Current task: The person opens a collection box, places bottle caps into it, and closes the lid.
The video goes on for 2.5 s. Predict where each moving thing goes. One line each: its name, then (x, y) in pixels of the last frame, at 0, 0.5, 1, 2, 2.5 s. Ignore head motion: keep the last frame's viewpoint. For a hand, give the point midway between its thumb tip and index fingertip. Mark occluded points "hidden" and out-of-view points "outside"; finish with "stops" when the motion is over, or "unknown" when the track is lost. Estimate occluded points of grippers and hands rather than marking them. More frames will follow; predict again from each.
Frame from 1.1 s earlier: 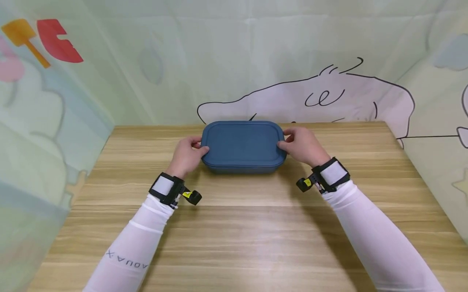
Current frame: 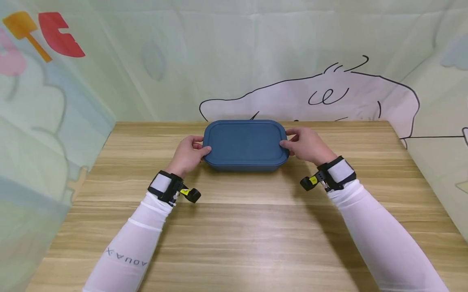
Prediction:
left hand: (213, 142) (215, 130) (214, 132) (213, 153) unknown
right hand: (287, 138) (287, 129) (286, 131) (289, 150) unknown

